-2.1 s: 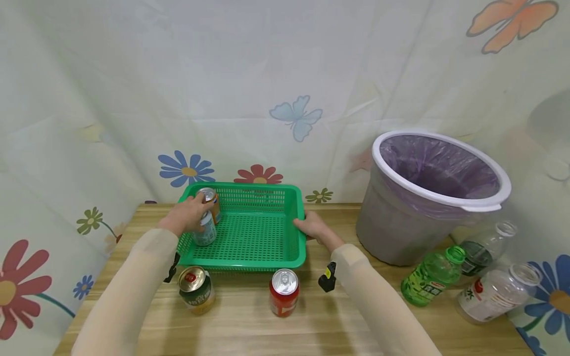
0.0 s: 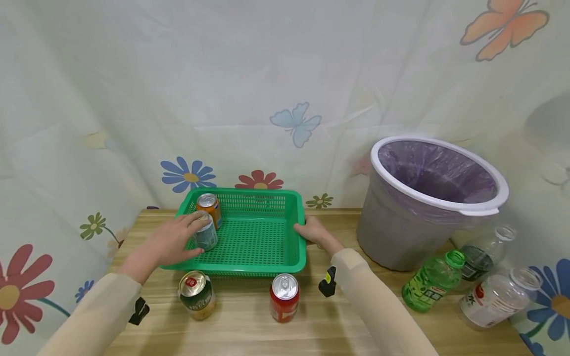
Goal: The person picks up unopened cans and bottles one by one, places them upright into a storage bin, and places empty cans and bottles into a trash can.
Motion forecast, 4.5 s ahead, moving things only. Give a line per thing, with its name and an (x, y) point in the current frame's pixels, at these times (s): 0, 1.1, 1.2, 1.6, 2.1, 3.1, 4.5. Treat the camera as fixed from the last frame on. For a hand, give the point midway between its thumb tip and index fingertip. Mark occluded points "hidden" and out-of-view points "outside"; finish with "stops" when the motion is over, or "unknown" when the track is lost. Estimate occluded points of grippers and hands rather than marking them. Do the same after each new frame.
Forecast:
left hand: (214, 234) (217, 258) (216, 260) (215, 271) (213, 285) (212, 293) (215, 298)

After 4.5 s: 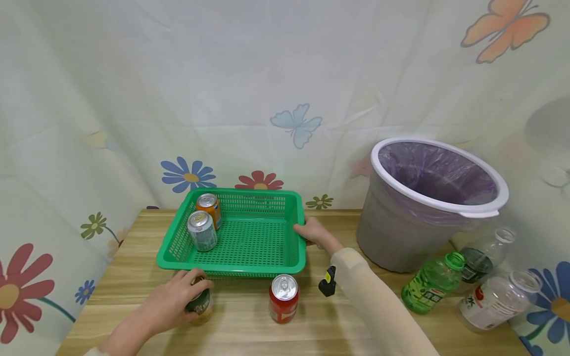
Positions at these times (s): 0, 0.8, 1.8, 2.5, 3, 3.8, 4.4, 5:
green and gold can: (199, 301) (197, 301) (188, 297) (181, 286) (183, 268) (186, 248) (186, 238) (190, 236)
left hand: (214, 298) (211, 300) (204, 298) (193, 287) (197, 268) (198, 246) (200, 235) (204, 233)

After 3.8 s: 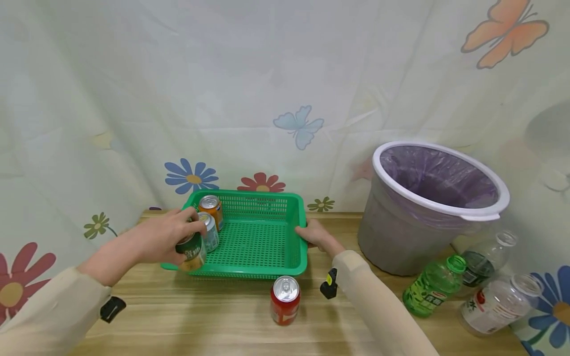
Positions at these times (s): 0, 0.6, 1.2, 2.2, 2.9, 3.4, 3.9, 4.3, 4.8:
green and gold can: (190, 248) (189, 238) (194, 237) (196, 244) stops
left hand: (202, 246) (203, 235) (207, 233) (208, 243) (208, 247) stops

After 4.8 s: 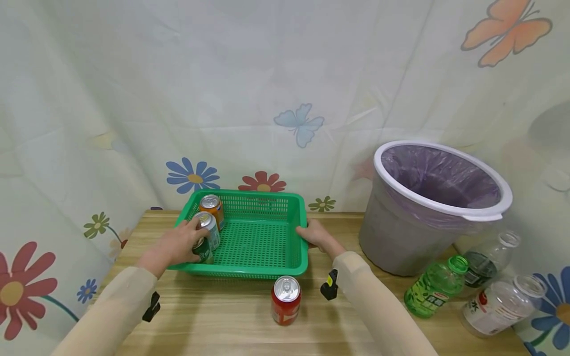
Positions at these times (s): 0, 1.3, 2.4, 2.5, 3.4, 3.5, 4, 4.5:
left hand: (212, 246) (213, 244) (222, 247) (224, 248) (259, 268) (263, 270) (280, 282) (296, 294)

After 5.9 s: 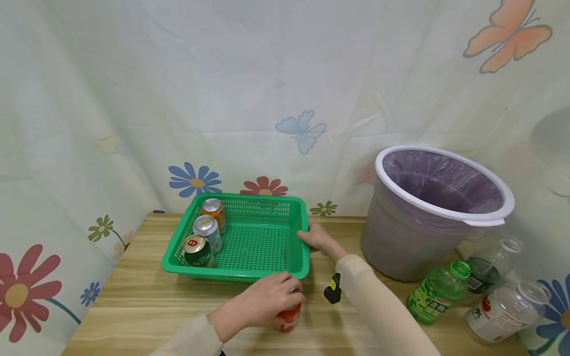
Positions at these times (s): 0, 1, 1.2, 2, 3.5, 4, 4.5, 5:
red cola can: (289, 309) (288, 311) (288, 312) (287, 314) (265, 305) (253, 290) (245, 263) (242, 246)
left hand: (299, 308) (300, 310) (299, 310) (299, 315) (276, 308) (265, 292) (256, 261) (254, 242)

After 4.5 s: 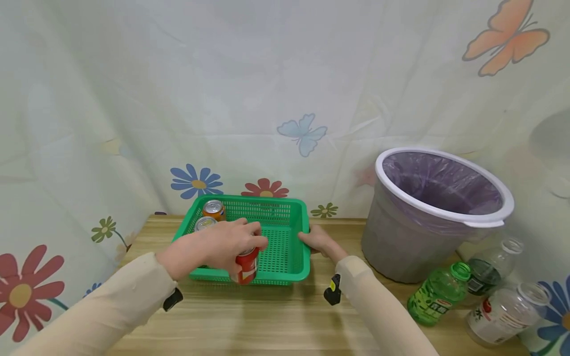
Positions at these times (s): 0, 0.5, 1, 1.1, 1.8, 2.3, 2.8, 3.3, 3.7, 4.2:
red cola can: (246, 263) (243, 247) (237, 240) (236, 240) (236, 237) (237, 236) (236, 233) (238, 234) (238, 233) (238, 228)
left hand: (257, 261) (255, 243) (250, 236) (249, 235) (248, 230) (250, 229) (250, 227) (253, 227) (251, 225) (252, 220)

